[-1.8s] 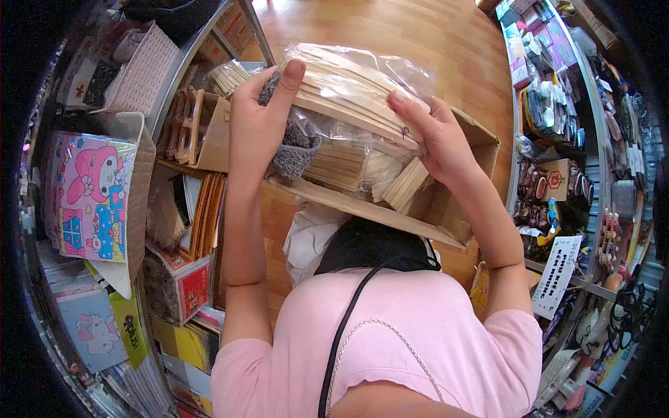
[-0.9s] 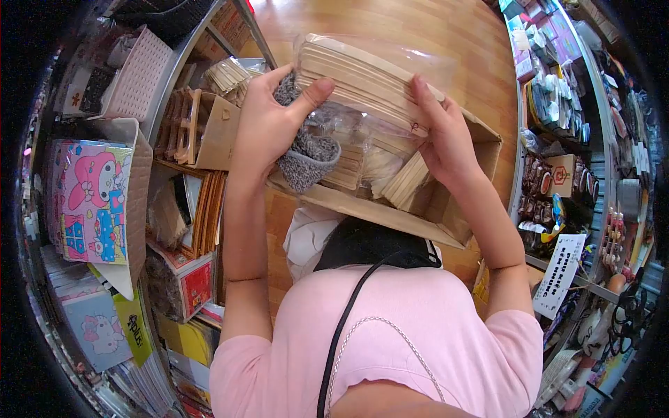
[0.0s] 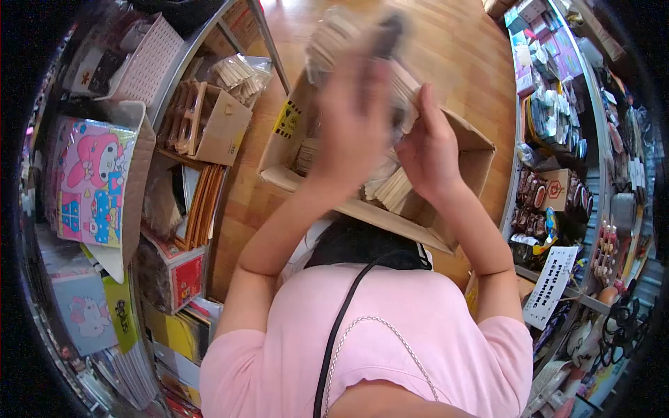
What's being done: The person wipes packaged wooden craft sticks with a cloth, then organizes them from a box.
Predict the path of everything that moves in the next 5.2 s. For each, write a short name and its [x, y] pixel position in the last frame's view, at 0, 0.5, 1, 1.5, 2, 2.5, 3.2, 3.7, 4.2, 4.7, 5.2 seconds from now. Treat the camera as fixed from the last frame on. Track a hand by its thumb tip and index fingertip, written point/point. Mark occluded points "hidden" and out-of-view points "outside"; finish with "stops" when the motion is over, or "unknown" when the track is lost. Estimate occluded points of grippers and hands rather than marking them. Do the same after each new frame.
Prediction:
clear bag of wide wooden craft sticks: [366, 71] [392, 71] [385, 101] [374, 106] [371, 98] [380, 106] [385, 76] [390, 74] [379, 70] [375, 80] [389, 96]
gray cleaning cloth: [385, 52] [439, 84] [383, 42] [356, 61] [325, 59] [365, 34] [404, 68] [405, 71] [408, 82] [409, 81] [359, 77]
left hand: [386, 67]/[378, 48] [438, 126]/[462, 92] [389, 63]/[394, 37] [355, 34]/[351, 6] [317, 37]/[317, 16] [394, 37]/[387, 9] [418, 100]/[414, 79] [423, 93]/[416, 75] [426, 123]/[424, 82] [405, 112]/[419, 77] [356, 47]/[369, 28]
right hand: [431, 84]/[394, 72] [458, 95]/[421, 77] [433, 104]/[406, 88] [430, 104]/[395, 83] [428, 105]/[396, 88] [434, 112]/[399, 86] [434, 102]/[405, 82] [438, 97]/[405, 87] [443, 101]/[413, 91] [438, 100]/[414, 91] [443, 97]/[414, 84]

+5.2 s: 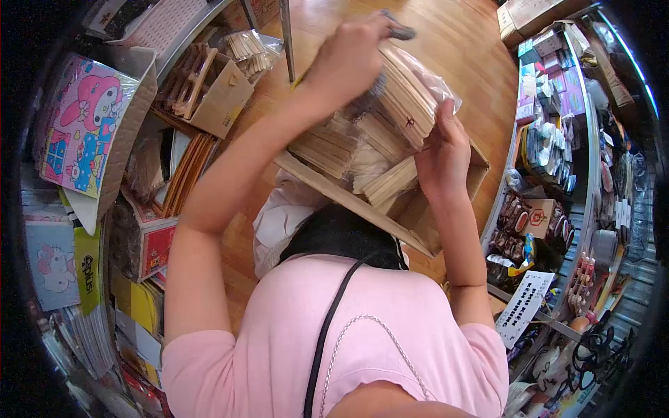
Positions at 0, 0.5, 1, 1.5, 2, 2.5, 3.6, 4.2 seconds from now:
clear bag of wide wooden craft sticks: [399, 89] [389, 69] [371, 107] [380, 63] [398, 65] [386, 52] [374, 61] [390, 67]
gray cleaning cloth: [374, 65] [298, 104] [307, 85] [224, 38] [415, 23] [443, 36] [425, 60] [413, 32]
left hand: [378, 36]/[394, 22] [333, 31]/[335, 37] [320, 91]/[355, 72] outside [405, 13]/outside [428, 48]/[457, 25] [422, 103]/[450, 80] [394, 57]/[423, 25]
right hand: [451, 98]/[425, 82] [467, 89]/[425, 69] [442, 86]/[382, 93] [454, 89]/[432, 70] [423, 108]/[406, 80] [445, 101]/[411, 77] [446, 93]/[415, 72] [447, 98]/[414, 79]

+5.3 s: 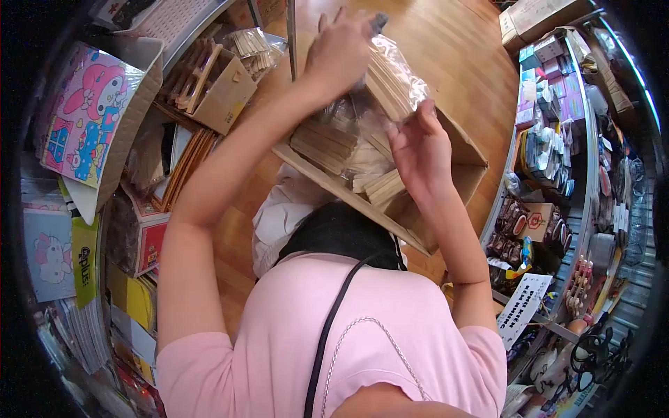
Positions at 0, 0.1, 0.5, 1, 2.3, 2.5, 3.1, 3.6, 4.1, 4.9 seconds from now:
clear bag of wide wooden craft sticks: [384, 73] [384, 76] [383, 82] [327, 103] hidden hidden hidden hidden hidden hidden
gray cleaning cloth: [370, 29] [384, 45] [370, 42] [234, 132] [188, 159] [316, 91] [502, 229] [492, 220] [478, 183] [395, 233]
open cardboard box with yellow label: [376, 157] [376, 157] [376, 157] [376, 157] [376, 157] [376, 157] [390, 151] [382, 84] [391, 85] [364, 115]
left hand: [364, 26]/[376, 18] [387, 77]/[400, 53] [376, 32]/[389, 23] [226, 57]/[254, 56] [148, 151]/[156, 123] [299, 61]/[288, 29] [311, 95]/[294, 101] [292, 44]/[290, 42] [347, 78]/[338, 65] [349, 204]/[340, 217]
right hand: [430, 97]/[406, 81] [430, 96]/[407, 81] [429, 100]/[403, 89] [412, 99]/[380, 93] [397, 85]/[374, 83] [426, 87]/[389, 75] [530, 220]/[527, 203] [521, 215]/[518, 199] [502, 178]/[494, 175] [390, 216]/[385, 224]

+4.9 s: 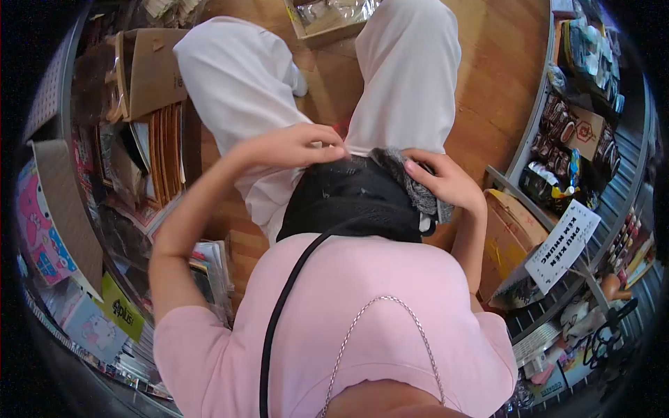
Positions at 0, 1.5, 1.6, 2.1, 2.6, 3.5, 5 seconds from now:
gray cleaning cloth: [416, 183] [427, 205] [430, 204] [427, 203] [428, 201] [427, 204] [449, 170]
left hand: [341, 157]/[337, 169] [330, 224]/[335, 174] [333, 223]/[336, 173] [332, 225]/[335, 171] [350, 218]/[375, 186] [371, 156]/[378, 177] [416, 184]/[400, 187]
right hand: [405, 164]/[402, 165] [435, 181]/[403, 170] [433, 182]/[401, 171] [432, 180]/[398, 169] [434, 180]/[415, 165] [445, 188]/[419, 172] [478, 159]/[465, 148]

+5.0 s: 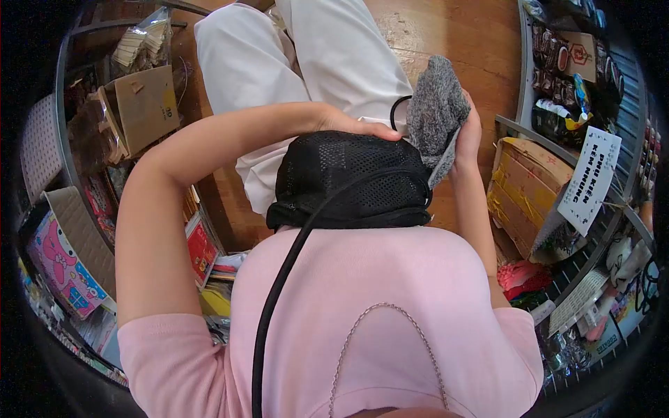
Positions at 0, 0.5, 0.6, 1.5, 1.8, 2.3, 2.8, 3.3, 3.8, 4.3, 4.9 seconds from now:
gray cleaning cloth: [436, 115] [434, 116] [436, 118] [433, 119] [430, 118] [427, 118] [424, 118] [421, 119] [419, 115] [417, 116] [409, 52]
left hand: [399, 135]/[392, 148] [381, 149]/[377, 164] [376, 152]/[372, 165] [381, 151]/[365, 156] [400, 148]/[382, 163] [394, 138]/[385, 160] [362, 141]/[366, 152] [365, 151]/[370, 159] unknown
right hand: [462, 94]/[446, 88] [458, 95]/[442, 87] [460, 98]/[444, 90] [458, 98]/[442, 90] [453, 100]/[438, 91] [450, 100]/[436, 92] [449, 101]/[432, 91] [442, 99]/[426, 92] [438, 97]/[422, 90] [435, 98]/[420, 92] [435, 24]/[428, 22]

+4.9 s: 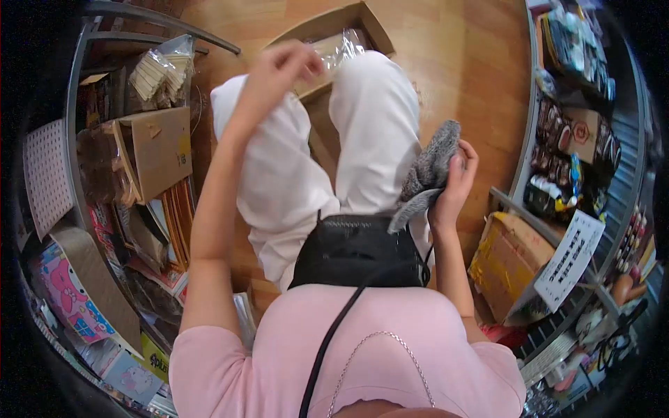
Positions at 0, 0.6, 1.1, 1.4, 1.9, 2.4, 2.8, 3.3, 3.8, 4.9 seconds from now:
gray cleaning cloth: [429, 176] [410, 127] [378, 127] [236, 80] [233, 82] [230, 93] [269, 60] [262, 75] [262, 88] [255, 82]
clear bag of wooden craft sticks: [332, 47] [325, 45] [253, 26] [246, 71] [243, 68] [245, 81] [246, 84] [260, 76] [272, 67] [271, 64]
left hand: [310, 51]/[321, 64] [312, 69]/[316, 68] [219, 37]/[232, 31] [197, 84]/[231, 50] [212, 94]/[240, 73] [212, 99]/[245, 75] [209, 100]/[247, 77] [226, 91]/[265, 69] [230, 89]/[269, 65] [235, 90]/[265, 62]
right hand: [458, 153]/[452, 143] [398, 121]/[416, 103] [392, 103]/[393, 87] [245, 95]/[222, 72] [234, 101]/[222, 89] [237, 100]/[228, 82] [264, 63]/[260, 44] [267, 82]/[263, 68] [263, 97]/[252, 76] [262, 87]/[244, 71]

